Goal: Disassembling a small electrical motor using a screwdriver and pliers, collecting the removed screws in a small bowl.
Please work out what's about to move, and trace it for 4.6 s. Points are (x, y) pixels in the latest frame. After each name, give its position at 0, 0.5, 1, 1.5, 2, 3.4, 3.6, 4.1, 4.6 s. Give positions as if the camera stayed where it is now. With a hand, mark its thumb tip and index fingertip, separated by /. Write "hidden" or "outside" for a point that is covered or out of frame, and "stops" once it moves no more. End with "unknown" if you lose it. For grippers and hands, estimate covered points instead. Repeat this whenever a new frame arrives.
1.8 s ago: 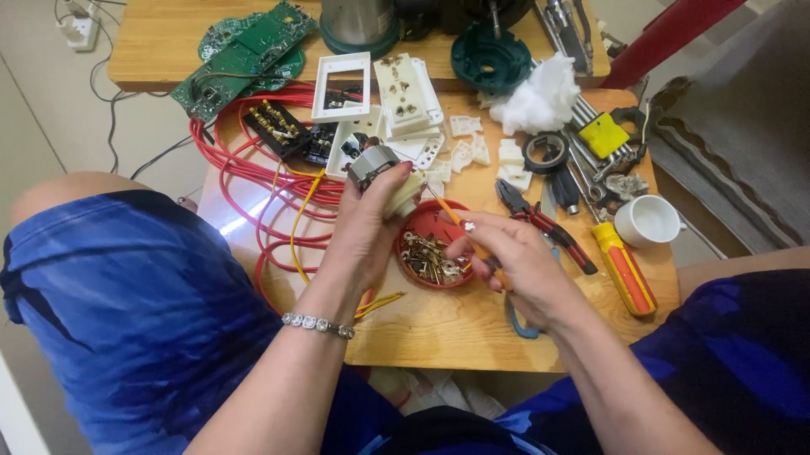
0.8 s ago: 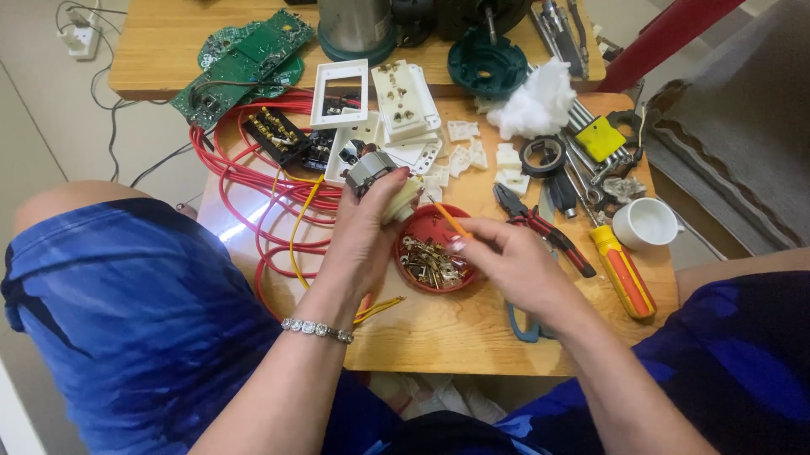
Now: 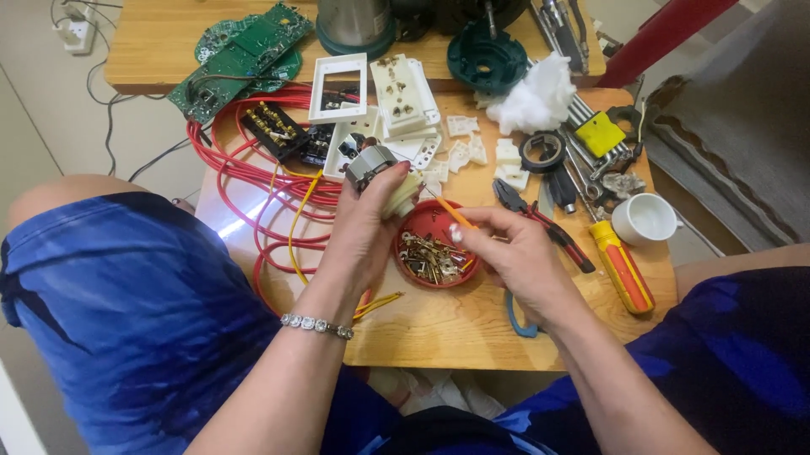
small electric motor: (380, 173) (380, 178) (383, 179) (397, 179) (383, 175) (393, 182) (391, 181) (380, 188) (374, 184)
thin orange screwdriver: (473, 231) (474, 234) (479, 233) (482, 215) (483, 220) (472, 221) (471, 221) (473, 224) (538, 209)
round cream plastic motor cap: (404, 196) (406, 201) (409, 205) (425, 209) (411, 205) (432, 209) (430, 211) (428, 226) (498, 201)
left hand: (410, 160)/(388, 157) (413, 165)/(389, 164) (422, 170)/(393, 163) (443, 185)/(410, 171) (428, 178)/(395, 168) (430, 172)/(398, 161) (427, 172)/(397, 162) (388, 164)/(379, 166) (378, 159)/(384, 173)
right hand: (459, 231)/(453, 220) (453, 241)/(451, 227) (460, 246)/(459, 222) (453, 218)/(446, 211) (460, 230)/(458, 223) (428, 221)/(440, 204) (426, 224)/(437, 204) (430, 224)/(439, 208) (493, 207)/(519, 196)

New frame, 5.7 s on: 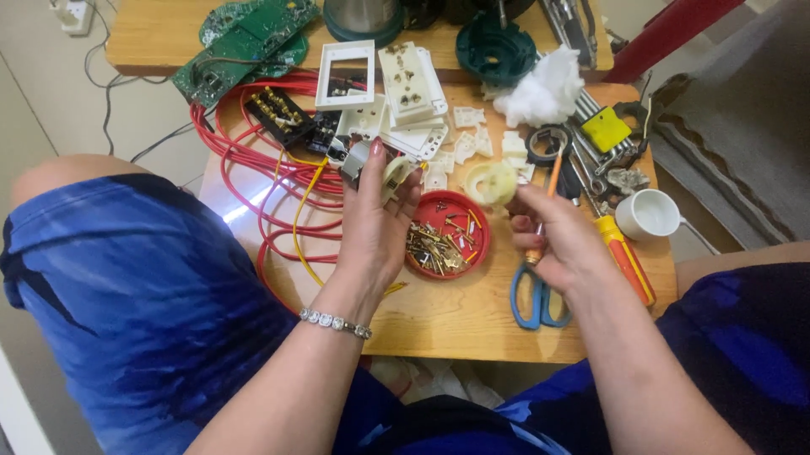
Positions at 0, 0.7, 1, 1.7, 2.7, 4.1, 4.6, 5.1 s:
small electric motor: (375, 168) (392, 167) (386, 165) (383, 161) (386, 156) (383, 156) (397, 161) (400, 180)
thin orange screwdriver: (548, 202) (537, 189) (523, 192) (514, 195) (528, 185) (525, 176) (532, 192) (466, 234)
left hand: (376, 142)/(378, 156) (374, 138)/(404, 153) (357, 130)/(400, 150) (403, 145)/(365, 157) (401, 143)/(384, 144) (387, 135)/(384, 146) (405, 147)/(396, 154) (387, 147)/(402, 163)
right hand: (519, 185)/(517, 186) (495, 182)/(502, 180) (491, 188)/(503, 177) (486, 191)/(500, 166) (504, 181)/(508, 177) (478, 184)/(507, 165) (500, 202)/(526, 170) (473, 253)/(462, 218)

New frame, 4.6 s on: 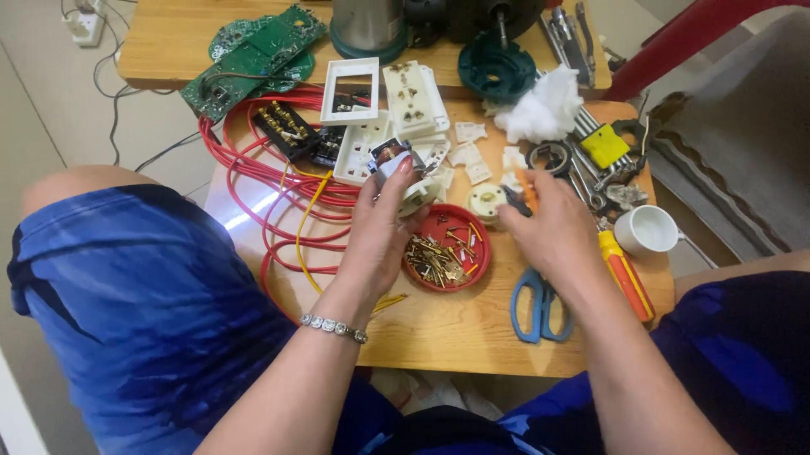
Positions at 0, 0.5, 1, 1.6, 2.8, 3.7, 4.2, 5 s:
small electric motor: (400, 171) (403, 190) (401, 184) (406, 186) (408, 184) (405, 181) (404, 180) (411, 185)
thin orange screwdriver: (532, 202) (467, 242) (454, 251) (457, 252) (460, 259) (457, 249) (461, 258) (469, 250)
left hand: (408, 158)/(399, 164) (391, 157)/(404, 173) (384, 154)/(409, 170) (390, 157)/(416, 170) (410, 167)/(410, 174) (410, 168)/(397, 169) (408, 166)/(397, 171) (435, 178)/(397, 171)
right hand: (500, 211)/(525, 180) (474, 261)/(463, 227) (459, 266)/(441, 243) (463, 261)/(446, 241) (453, 264)/(438, 240) (456, 254)/(445, 238) (470, 249)/(450, 253) (477, 252)/(460, 255)

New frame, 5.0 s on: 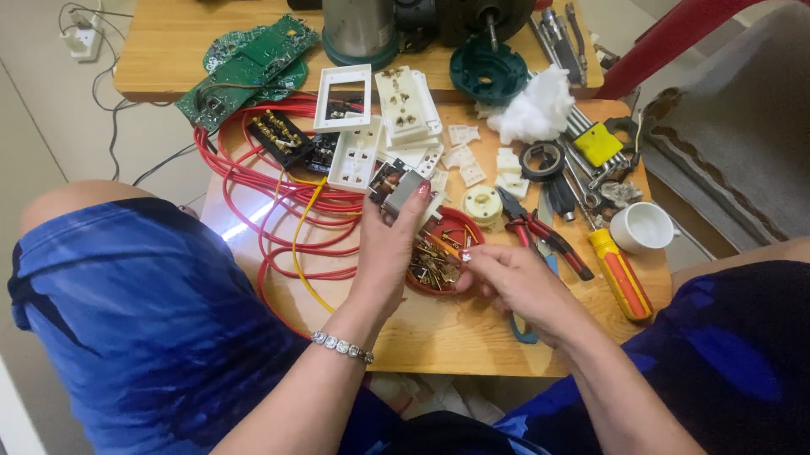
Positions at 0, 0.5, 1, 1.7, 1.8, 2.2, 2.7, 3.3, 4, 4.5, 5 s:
left hand: (426, 186)/(390, 178) (432, 183)/(397, 182) (413, 180)/(387, 184) (419, 178)/(387, 180) (418, 178)/(384, 180) (414, 174)/(388, 178) (410, 181)/(391, 185) (411, 178)/(391, 184) (411, 177)/(391, 182) (411, 177)/(393, 184) (416, 183)/(390, 186)
right hand: (472, 258)/(456, 261) (474, 255)/(459, 257) (471, 262)/(463, 243) (461, 260)/(457, 245) (467, 254)/(463, 240) (459, 259)/(453, 242) (458, 260)/(449, 246) (461, 258)/(448, 247) (462, 258)/(449, 251) (470, 250)/(452, 249) (467, 254)/(455, 252)

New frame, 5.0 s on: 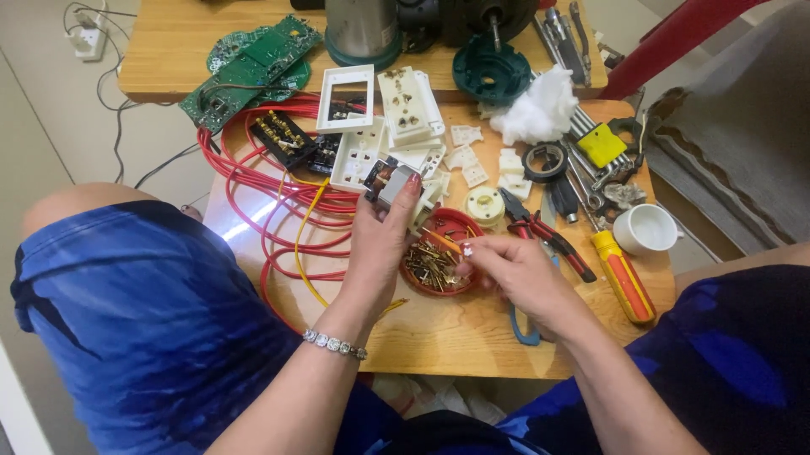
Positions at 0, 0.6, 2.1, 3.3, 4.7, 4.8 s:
left hand: (416, 181)/(390, 184) (413, 176)/(387, 181) (419, 184)/(400, 189) (421, 185)/(392, 186) (430, 196)/(390, 186) (436, 190)/(391, 183)
right hand: (468, 252)/(456, 250) (466, 266)/(463, 242) (477, 233)/(460, 235) (472, 230)/(461, 228) (465, 260)/(462, 242) (460, 258)/(463, 231)

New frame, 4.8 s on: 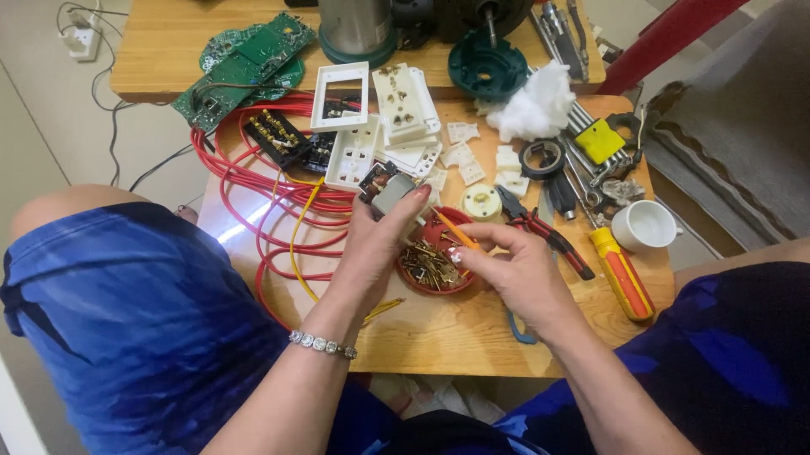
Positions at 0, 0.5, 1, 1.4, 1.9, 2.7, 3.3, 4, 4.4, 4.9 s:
small electric motor: (392, 195) (383, 192) (385, 191) (388, 193) (388, 196) (393, 200) (398, 203) (419, 209) (415, 207) (394, 195)
thin orange screwdriver: (471, 244) (466, 243) (465, 244) (468, 249) (462, 251) (465, 269) (472, 264) (479, 267) (478, 276) (477, 282)
left hand: (432, 190)/(388, 183) (436, 190)/(390, 178) (436, 195)/(392, 180) (437, 197)/(391, 183) (445, 201)/(394, 183) (446, 212)/(401, 182) (444, 217)/(403, 178) (445, 239)/(415, 178) (440, 235)/(408, 173) (437, 195)/(390, 173)
right hand: (458, 258)/(461, 231) (458, 258)/(453, 228) (462, 241)/(450, 233) (461, 254)/(454, 239) (462, 254)/(447, 252) (462, 277)/(453, 257) (463, 272)/(455, 253) (472, 272)/(468, 263) (470, 271)/(460, 273) (465, 275)/(456, 276)

